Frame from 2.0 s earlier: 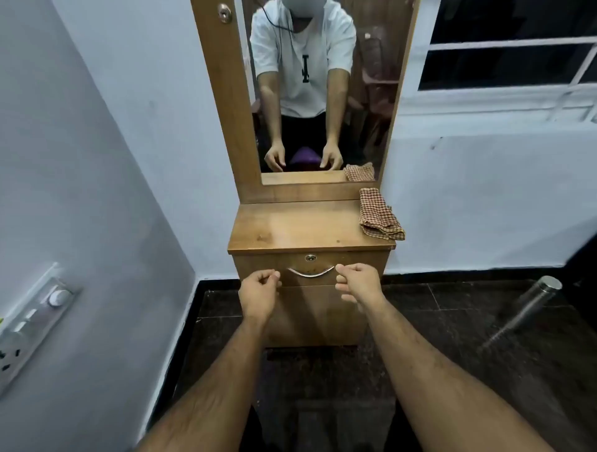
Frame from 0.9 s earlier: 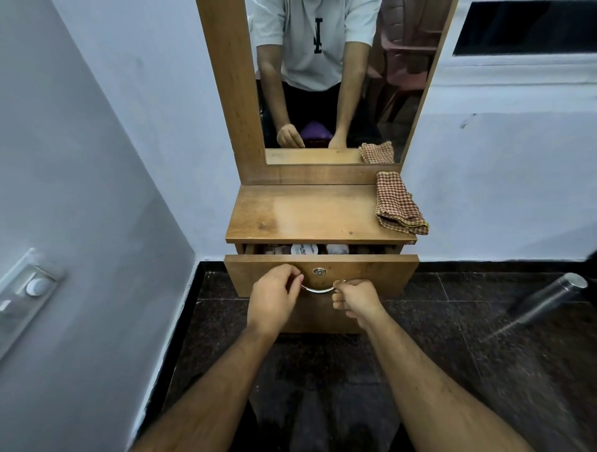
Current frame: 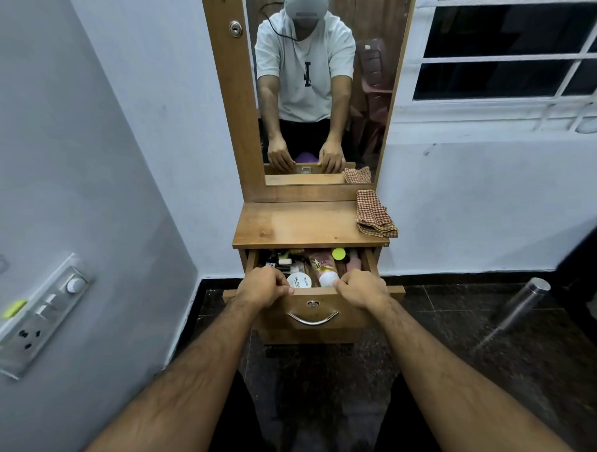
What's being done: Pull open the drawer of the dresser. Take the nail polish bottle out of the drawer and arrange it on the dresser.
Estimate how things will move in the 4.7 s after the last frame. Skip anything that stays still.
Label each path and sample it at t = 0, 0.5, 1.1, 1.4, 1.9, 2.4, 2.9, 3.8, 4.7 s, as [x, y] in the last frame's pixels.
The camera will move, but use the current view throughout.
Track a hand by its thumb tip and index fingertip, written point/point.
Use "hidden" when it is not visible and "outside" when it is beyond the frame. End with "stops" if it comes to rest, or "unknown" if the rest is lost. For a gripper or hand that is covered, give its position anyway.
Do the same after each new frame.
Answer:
wooden drawer with metal handle: [313, 302] [313, 324] [314, 342] stops
beige nail polish bottle with black cap: hidden hidden [264, 289] [263, 286] [262, 282] [261, 279] hidden hidden [284, 288]
yellow nail polish bottle with black cap: hidden hidden [280, 279] [280, 279] [280, 279] [291, 272] [303, 265] [309, 265] [312, 264]
left hand: [293, 288]/[289, 289] [292, 318]/[287, 316] [288, 344]/[284, 341] [265, 298]/[267, 295] [255, 268]/[264, 264] [253, 271]/[263, 267] [264, 273]/[268, 275] [282, 271]/[272, 274] [279, 294]/[290, 278]
right hand: [335, 279]/[339, 290] [340, 309]/[347, 296] [338, 333]/[344, 331] [322, 298]/[326, 306] [298, 278]/[278, 270] [293, 277]/[273, 271] [300, 268]/[301, 262] [304, 269]/[307, 263] [308, 269]/[314, 260]

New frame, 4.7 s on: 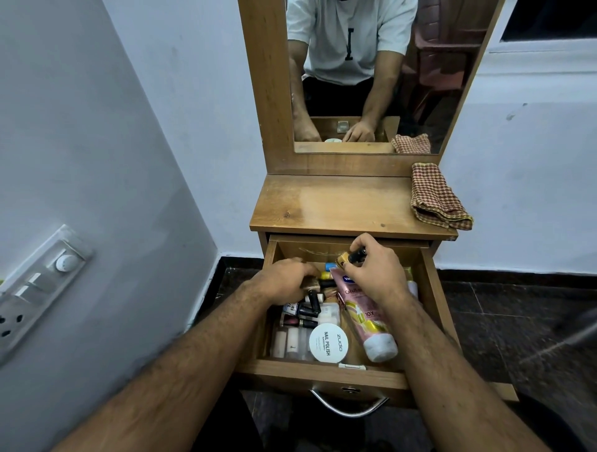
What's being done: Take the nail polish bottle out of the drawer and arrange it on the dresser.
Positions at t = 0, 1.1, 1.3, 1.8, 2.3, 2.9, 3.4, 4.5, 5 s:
beige nail polish bottle with black cap: [311, 284] [287, 194] [281, 182] [278, 171] [278, 170] [275, 162] stops
yellow nail polish bottle with black cap: [350, 257] [324, 194] [314, 180] [297, 172] stops
green nail polish bottle with black cap: [311, 283] [311, 283] [311, 283] [311, 283] [311, 283] [311, 283] [311, 283] [296, 248] [291, 248]
left hand: [305, 291]/[319, 271] [290, 197]/[284, 191] [277, 185]/[278, 178] [273, 173]/[273, 172] [273, 170]/[270, 162] [280, 192]/[280, 181] [300, 278]/[307, 275] [293, 256]/[288, 242] [290, 259]/[284, 247]
right hand: [343, 263]/[352, 252] [321, 200]/[330, 177] [310, 186]/[313, 177] [296, 175]/[299, 164] [297, 171]/[300, 161] [319, 179]/[318, 175] [335, 266]/[328, 266] [338, 255]/[335, 254] [311, 297]/[314, 289]

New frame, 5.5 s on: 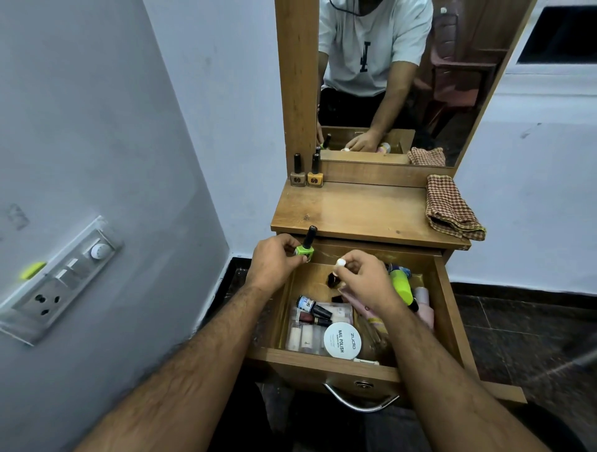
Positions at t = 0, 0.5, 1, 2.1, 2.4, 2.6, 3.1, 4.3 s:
green nail polish bottle with black cap: [306, 248] [304, 213] [300, 198] [295, 180] stops
dark nail polish bottle with white cap: [337, 273] [345, 224] [334, 202] [316, 178] [315, 178] [315, 178] [314, 177] [314, 173]
left hand: [307, 257]/[301, 247] [305, 221]/[298, 208] [299, 203]/[292, 191] [292, 185]/[286, 176] [294, 184]/[286, 171] [295, 183]/[287, 170] [295, 184]/[287, 171] [310, 300]/[321, 295]
right hand: [336, 268]/[337, 269] [348, 217]/[347, 213] [330, 199]/[335, 195] [313, 185]/[318, 176] [312, 184]/[322, 172] [316, 184]/[324, 171] [314, 183]/[323, 169] [355, 270]/[354, 274]

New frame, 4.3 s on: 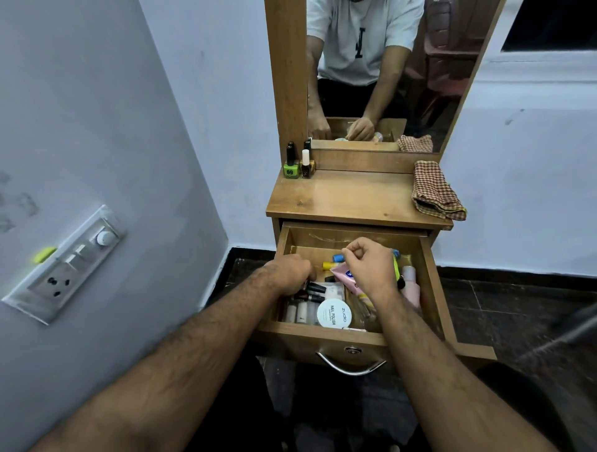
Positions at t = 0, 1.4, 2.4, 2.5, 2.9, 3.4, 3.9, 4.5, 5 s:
blue-labelled nail polish bottle with black cap: [312, 286] [294, 235] [287, 177] stops
maroon nail polish bottle with black cap: [307, 296] [321, 270] [309, 182] [308, 181] [307, 176] stops
left hand: [304, 279]/[315, 275] [295, 240]/[291, 226] [289, 179]/[281, 170] [289, 178]/[281, 169] [292, 176]/[283, 166] [290, 177]/[282, 169] [291, 177]/[282, 170] [287, 183]/[279, 173] [327, 242]/[328, 234]
right hand: [346, 251]/[345, 254] [322, 273]/[324, 269] [306, 181]/[306, 176] [307, 180]/[307, 174] [304, 180]/[306, 170] [304, 181]/[308, 172] [303, 180]/[307, 174] [315, 180]/[323, 169] [364, 251]/[365, 253]

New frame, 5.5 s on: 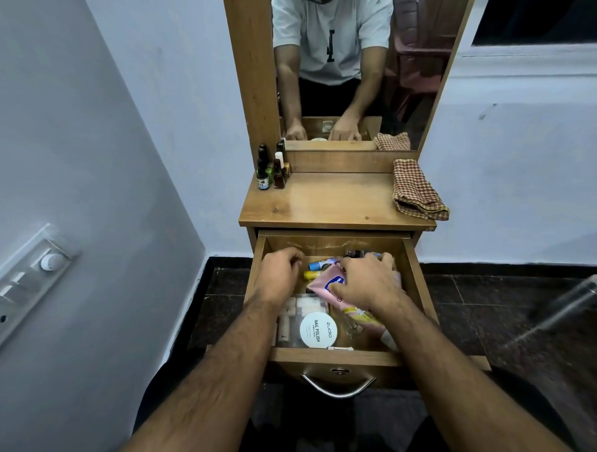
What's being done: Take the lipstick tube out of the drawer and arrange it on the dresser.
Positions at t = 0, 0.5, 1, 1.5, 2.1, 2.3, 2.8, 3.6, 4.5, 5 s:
pink Vaseline lotion tube: [353, 304] [351, 319] [349, 328] stops
blue lip balm tube: [322, 265] [327, 262] [321, 269] [307, 252] [299, 236] [298, 229] [293, 184] [313, 187] [312, 176] [306, 175]
yellow lip balm tube: [312, 275] [312, 275] [312, 275] [317, 281] [336, 249] [341, 227] [324, 180] [305, 169] stops
left hand: [297, 259]/[304, 256] [319, 265]/[322, 250] [319, 267]/[318, 267] [300, 256]/[303, 245] [299, 239]/[295, 227] [299, 231]/[295, 216] [290, 185]/[290, 171] [309, 186]/[311, 176] [309, 181]/[306, 175] [307, 182]/[304, 177]
right hand: [333, 281]/[339, 271] [339, 283]/[336, 293] [349, 255]/[344, 258] [328, 275]/[323, 268] [346, 258]/[343, 250] [354, 234]/[351, 225] [336, 179]/[335, 174] [317, 188]/[320, 182] [319, 176]/[324, 171] [316, 177]/[322, 172]

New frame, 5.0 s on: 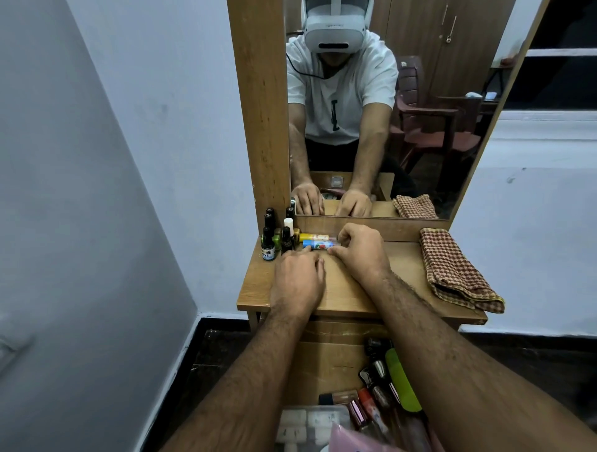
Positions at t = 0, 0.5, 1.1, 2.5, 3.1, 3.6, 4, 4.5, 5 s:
lipstick tube with red cap: [371, 408] [371, 408] [371, 408] [365, 403] [409, 356] [412, 352] [394, 354] [379, 332] [363, 256]
nude lipstick tube with black cap: [337, 397] [337, 397] [337, 397] [339, 396] [333, 398] [334, 389] [346, 367] [320, 331] [303, 273]
left hand: [321, 253]/[316, 246] [321, 254]/[317, 248] [324, 263]/[325, 250] [331, 383]/[335, 379] [332, 394]/[337, 399] [333, 398]/[345, 381] [340, 375]/[340, 344] [314, 323]/[305, 301] [302, 266]/[292, 250]
right hand: [330, 246]/[337, 240] [335, 245]/[335, 243] [366, 250]/[364, 247] [375, 403]/[375, 387] [401, 359]/[401, 350] [409, 354]/[410, 346] [394, 353]/[395, 340] [379, 333]/[388, 309] [358, 261]/[368, 249]

